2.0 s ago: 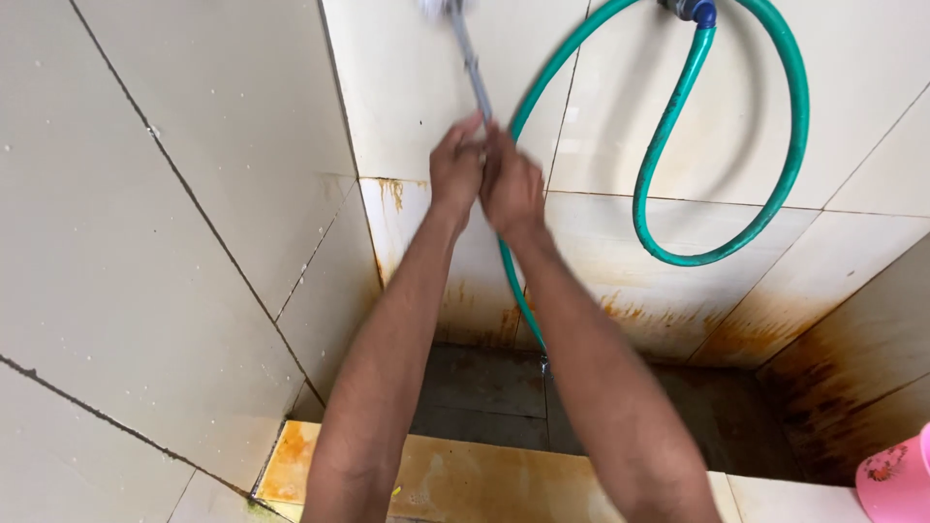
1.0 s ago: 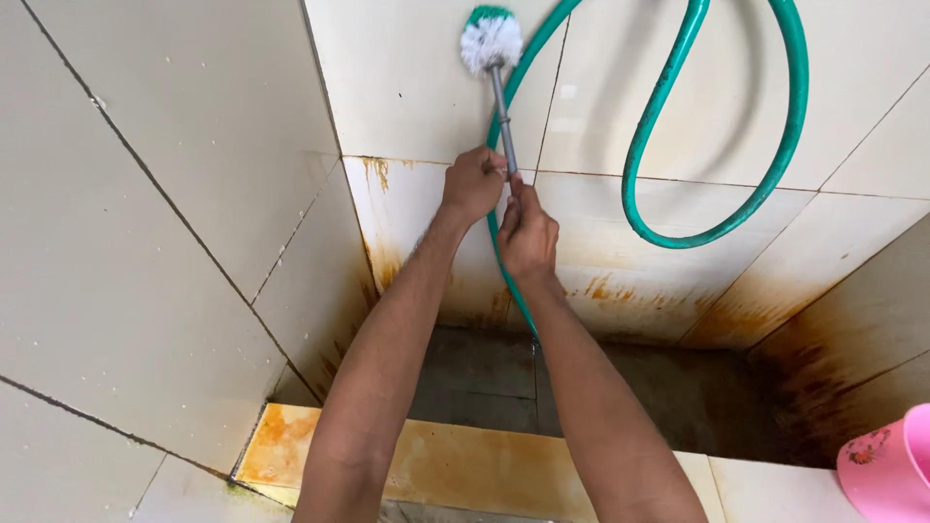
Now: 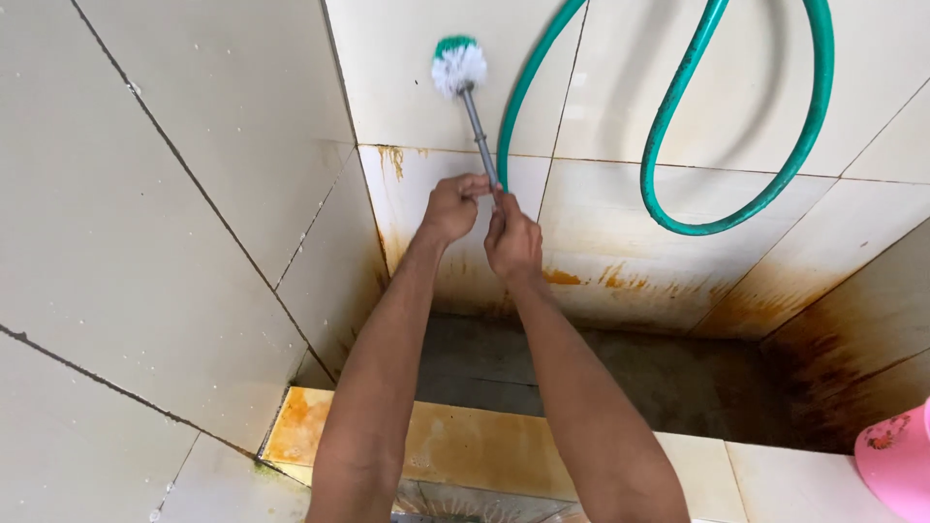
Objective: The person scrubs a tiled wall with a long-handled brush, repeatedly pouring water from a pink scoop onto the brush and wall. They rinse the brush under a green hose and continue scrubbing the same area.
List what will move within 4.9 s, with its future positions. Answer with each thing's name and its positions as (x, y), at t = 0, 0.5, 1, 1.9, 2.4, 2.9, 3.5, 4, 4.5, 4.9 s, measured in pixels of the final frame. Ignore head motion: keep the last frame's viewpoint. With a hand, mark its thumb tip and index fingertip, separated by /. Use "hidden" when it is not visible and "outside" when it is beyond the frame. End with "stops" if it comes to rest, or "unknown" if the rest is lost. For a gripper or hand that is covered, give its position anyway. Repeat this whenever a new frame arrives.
white-bristled brush with grey handle: (480, 137) (473, 177) outside (438, 87) outside outside outside outside outside (389, 181)
left hand: (476, 200)/(493, 181) (480, 221)/(487, 211) (535, 9)/outside (451, 135)/(469, 152) (447, 31)/(476, 51) outside outside outside (353, 29)/(388, 52) (381, 179)/(403, 203)
right hand: (499, 213)/(493, 201) (500, 241)/(494, 229) (552, 3)/outside (467, 162)/(458, 148) (464, 62)/(451, 54) outside outside outside (381, 82)/(371, 72) (418, 235)/(413, 228)

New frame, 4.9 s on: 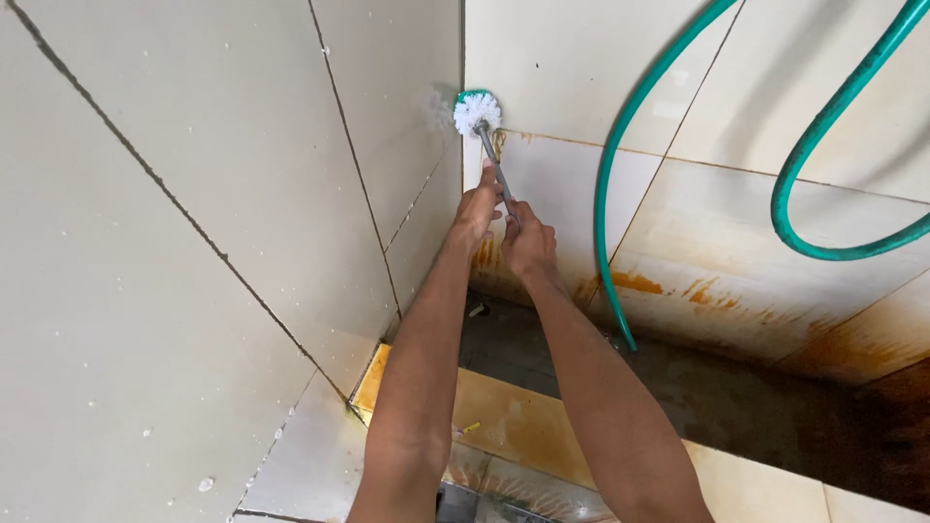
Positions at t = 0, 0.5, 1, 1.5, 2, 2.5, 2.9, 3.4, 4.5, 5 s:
white-bristled brush with grey handle: (494, 161) outside outside outside outside outside outside (517, 54) (614, 107) outside
left hand: (489, 159)/(502, 186) outside/(515, 40) outside outside outside (506, 3)/(524, 33) outside (533, 49)/(537, 114) (629, 134)/(612, 175) (730, 49)/(732, 34)
right hand: (513, 219)/(507, 212) (528, 83)/(521, 62) outside outside outside (522, 59)/(519, 50) outside (537, 136)/(531, 121) (628, 189)/(624, 172) (721, 88)/(726, 60)

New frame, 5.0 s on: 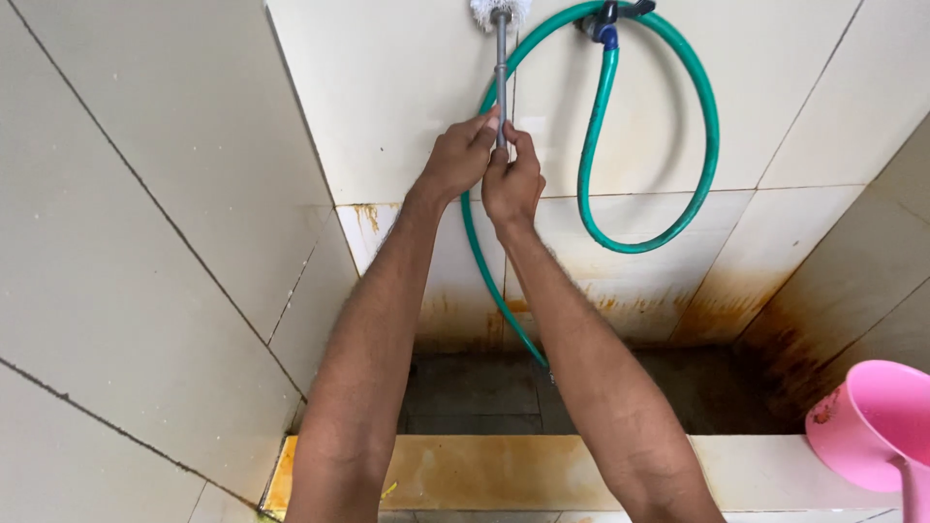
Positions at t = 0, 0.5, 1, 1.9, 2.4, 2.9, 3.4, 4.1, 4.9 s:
white-bristled brush with grey handle: (501, 71) (539, 68) outside (471, 129) (460, 97) (426, 216) (402, 218) (372, 223) (452, 184)
left hand: (497, 121)/(501, 108) (528, 105)/(539, 125) (563, 27)/(551, 87) (479, 152)/(501, 188) (459, 132)/(479, 143) (420, 219)/(443, 239) (409, 223)/(431, 247) (367, 231)/(392, 245) (461, 222)/(471, 246)
right hand: (506, 147)/(503, 127) (540, 147)/(539, 129) (541, 74)/(536, 57) (485, 195)/(478, 184) (480, 161)/(472, 153) (454, 259)/(446, 250) (436, 264)/(430, 258) (403, 264)/(396, 260) (466, 241)/(460, 232)

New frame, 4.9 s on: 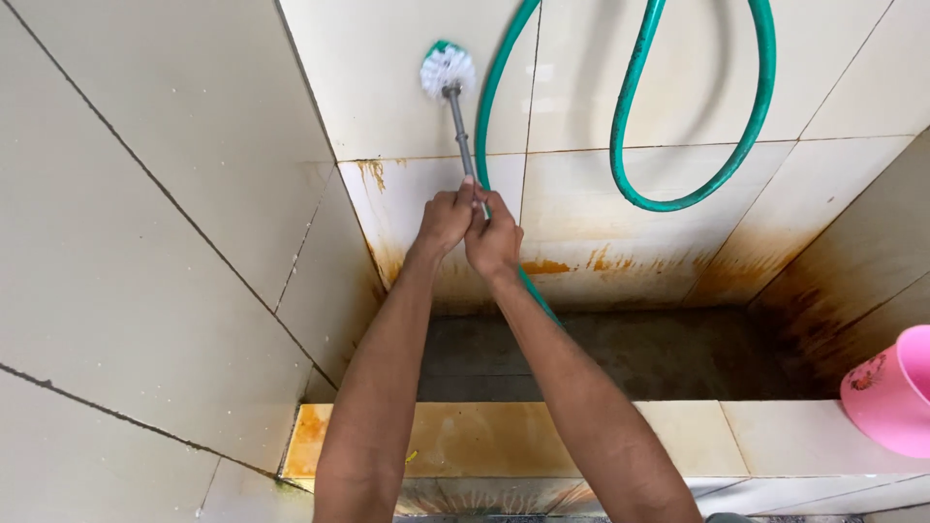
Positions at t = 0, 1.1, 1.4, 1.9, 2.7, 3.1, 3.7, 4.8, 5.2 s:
white-bristled brush with grey handle: (461, 137) (487, 60) (467, 163) outside (375, 125) (384, 178) (479, 26) (463, 166) (460, 165)
left hand: (471, 180)/(481, 207) (498, 120)/(487, 95) (474, 208)/(463, 186) (458, 57)/(450, 23) (394, 163)/(385, 154) (400, 209)/(393, 200) (492, 78)/(480, 59) (475, 189)/(462, 183) (479, 182)/(472, 183)
right hand: (477, 202)/(470, 191) (499, 139)/(494, 130) (482, 222)/(477, 214) (479, 56)/(472, 38) (407, 181)/(399, 174) (406, 228)/(402, 223) (504, 109)/(494, 92) (495, 224)/(488, 210) (496, 227)/(497, 218)

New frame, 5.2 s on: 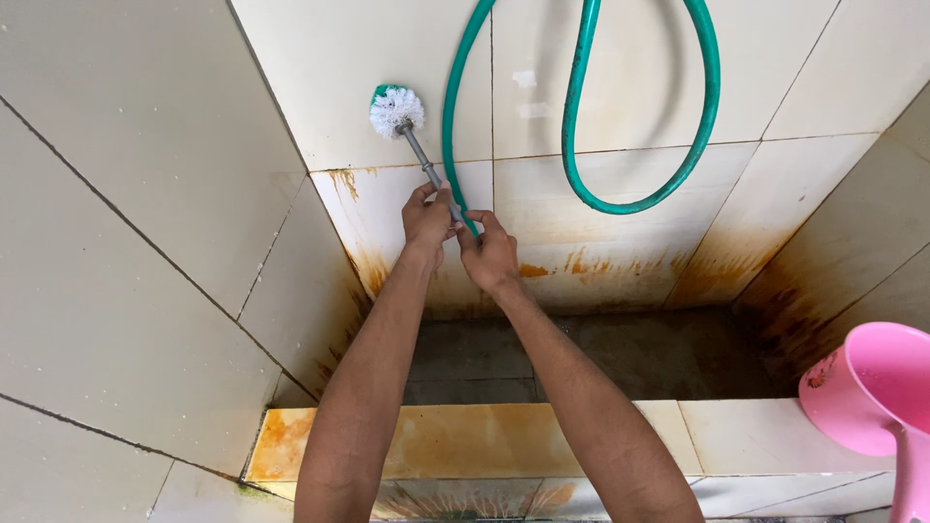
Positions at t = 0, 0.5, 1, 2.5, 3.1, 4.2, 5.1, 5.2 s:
white-bristled brush with grey handle: (427, 167) (412, 171) (399, 205) (546, 146) (511, 217) (455, 195) (479, 110) (482, 84)
green hose: (712, 70) (714, 57) outside outside outside outside outside outside
left hand: (446, 184)/(442, 185) (434, 189)/(430, 191) (413, 212)/(409, 230) (571, 142)/(563, 176) (535, 215)/(527, 245) (472, 192)/(483, 214) (498, 94)/(497, 110) (485, 71)/(492, 78)
right hand: (463, 227)/(465, 219) (462, 219)/(467, 230) (479, 176)/(491, 211) outside (633, 60)/(639, 22) (533, 39)/(529, 34) outside outside

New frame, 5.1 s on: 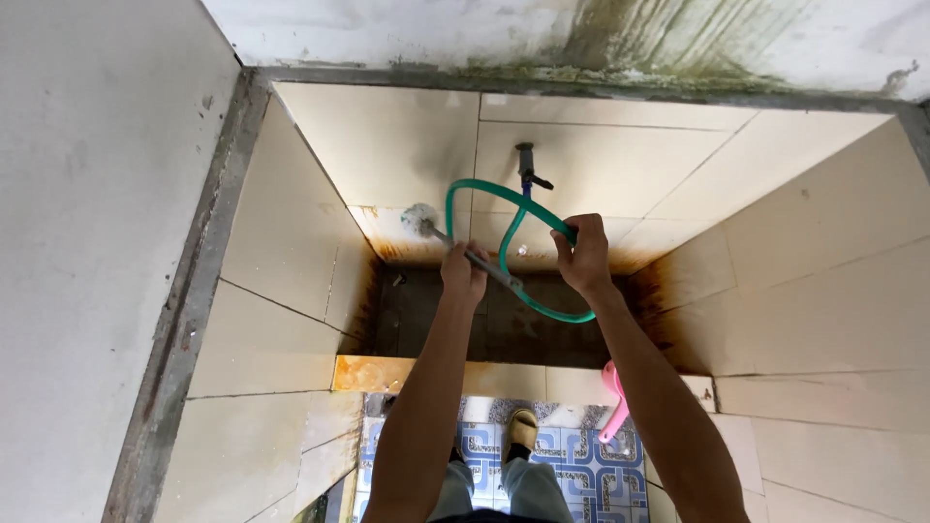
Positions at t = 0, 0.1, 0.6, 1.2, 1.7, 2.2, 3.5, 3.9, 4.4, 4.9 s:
white-bristled brush with grey handle: (455, 245) (456, 240) (472, 232) (511, 249) (485, 278) (438, 245) (398, 262) (406, 272) stops
green hose: (581, 254) (586, 259) (611, 270) (603, 281) (587, 303) (598, 295) (584, 306) (587, 307) (586, 311) (599, 313)
left hand: (465, 241)/(465, 242) (459, 234)/(463, 234) (471, 227)/(474, 226) (512, 248)/(515, 240) (491, 281)/(493, 278) (439, 242)/(442, 238) (406, 265)/(405, 268) (413, 275)/(409, 278) (418, 282)/(415, 286) (412, 287)/(416, 289)
right hand: (554, 229)/(567, 224) (557, 239)/(572, 232) (600, 249)/(604, 258) (577, 222)/(566, 253) (517, 222)/(518, 230) (551, 237)/(554, 259) (522, 241)/(513, 233) (527, 237)/(517, 228) (529, 235)/(520, 227) (541, 237)/(532, 226)

